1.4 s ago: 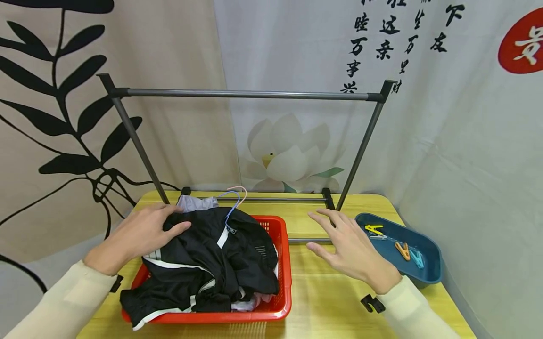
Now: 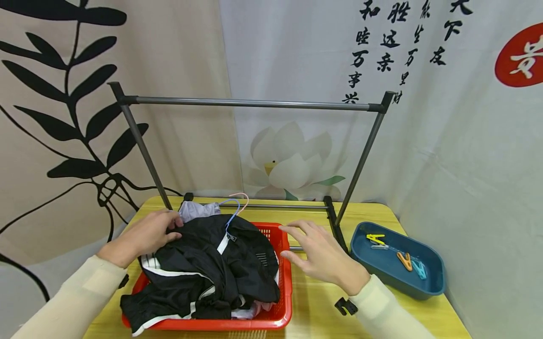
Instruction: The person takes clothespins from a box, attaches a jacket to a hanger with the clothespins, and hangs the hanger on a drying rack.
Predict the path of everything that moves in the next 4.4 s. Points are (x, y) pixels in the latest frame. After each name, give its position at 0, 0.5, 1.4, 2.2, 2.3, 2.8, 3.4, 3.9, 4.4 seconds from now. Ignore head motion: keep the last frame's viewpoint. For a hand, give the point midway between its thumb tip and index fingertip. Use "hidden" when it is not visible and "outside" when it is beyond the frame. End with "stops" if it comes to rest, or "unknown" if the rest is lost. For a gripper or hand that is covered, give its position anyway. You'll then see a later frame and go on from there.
black jacket with white stripes: (214, 265) (213, 264) (210, 252) (211, 243) (212, 243) (215, 243) (219, 243) (220, 242) (224, 246)
blue clothes hanger: (230, 221) (229, 221) (223, 194) (226, 182) (227, 181) (230, 178) (236, 179) (239, 179) (251, 186)
left hand: (176, 232) (173, 228) (166, 206) (164, 194) (164, 194) (168, 192) (174, 192) (177, 192) (188, 194)
right hand: (276, 241) (264, 243) (259, 241) (274, 242) (276, 240) (281, 237) (281, 234) stops

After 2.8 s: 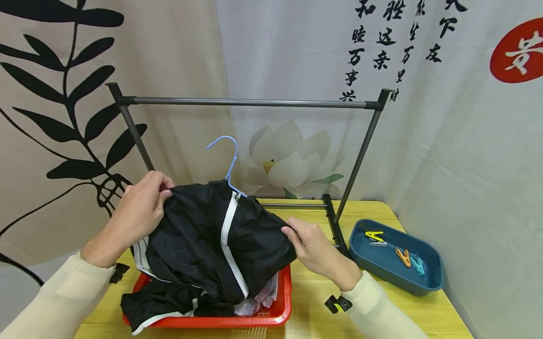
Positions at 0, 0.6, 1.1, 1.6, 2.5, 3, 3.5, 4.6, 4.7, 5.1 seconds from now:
black jacket with white stripes: (215, 241) (218, 241) (220, 241) (224, 244) (229, 238) (231, 238) (230, 240) (234, 243) stops
blue clothes hanger: (228, 177) (235, 177) (238, 178) (249, 184) (264, 178) (266, 180) (262, 182) stops
left hand: (167, 192) (173, 191) (176, 191) (187, 193) (168, 200) (166, 200) (184, 199) (189, 211) stops
right hand: (280, 234) (280, 232) (282, 230) (281, 228) (293, 224) (298, 223) (296, 223) (298, 217) stops

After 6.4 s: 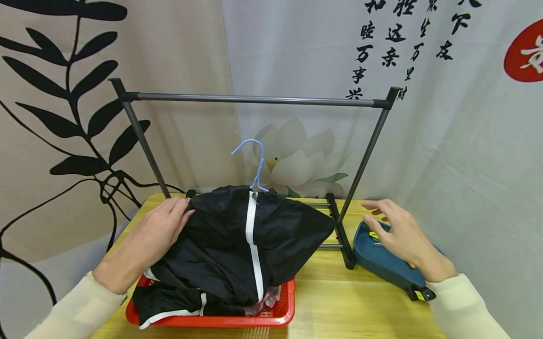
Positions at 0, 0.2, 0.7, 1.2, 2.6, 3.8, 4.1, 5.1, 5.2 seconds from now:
right hand: (357, 212) (362, 214) (369, 219) (370, 225) (371, 237) (372, 243) (373, 244) (377, 241) (378, 241)

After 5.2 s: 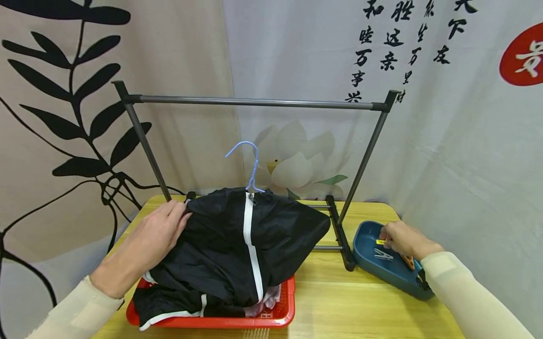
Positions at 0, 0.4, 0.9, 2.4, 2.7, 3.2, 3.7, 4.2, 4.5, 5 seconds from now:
yellow clothespin: (382, 243) (384, 239) (385, 233) (362, 223) (354, 222) (341, 219) (331, 220) (317, 223) (306, 219) (292, 213)
right hand: (377, 242) (379, 242) (378, 236) (354, 227) (348, 224) (338, 219) (329, 221) (317, 223) (306, 223) (291, 217)

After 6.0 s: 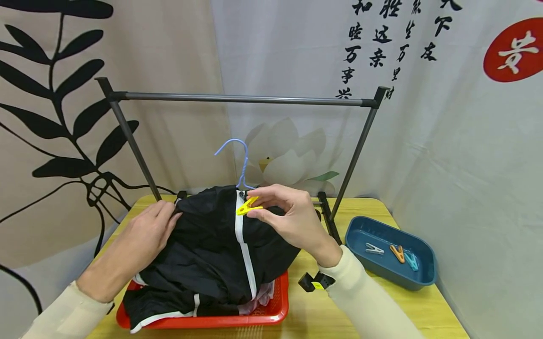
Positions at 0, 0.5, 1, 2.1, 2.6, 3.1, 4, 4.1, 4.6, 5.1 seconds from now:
blue clothes hanger: (243, 180) (243, 175) (244, 168) (242, 180) (241, 180) (241, 180) (238, 179) stops
yellow clothespin: (249, 206) (226, 200) (210, 195) (189, 201) (186, 196) (189, 201) (186, 198) stops
right hand: (246, 207) (217, 202) (200, 196) (179, 198) (174, 194) (180, 200) (219, 223) (225, 225) (256, 228) (281, 227)

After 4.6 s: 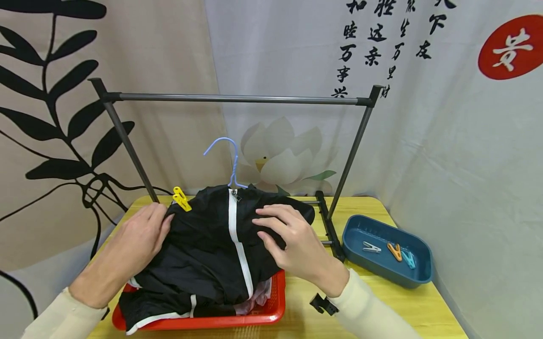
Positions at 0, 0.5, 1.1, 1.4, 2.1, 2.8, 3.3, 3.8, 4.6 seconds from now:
right hand: (251, 228) (276, 227) (310, 220) (326, 218) (345, 220) (352, 230) (355, 237) (358, 240) (359, 243)

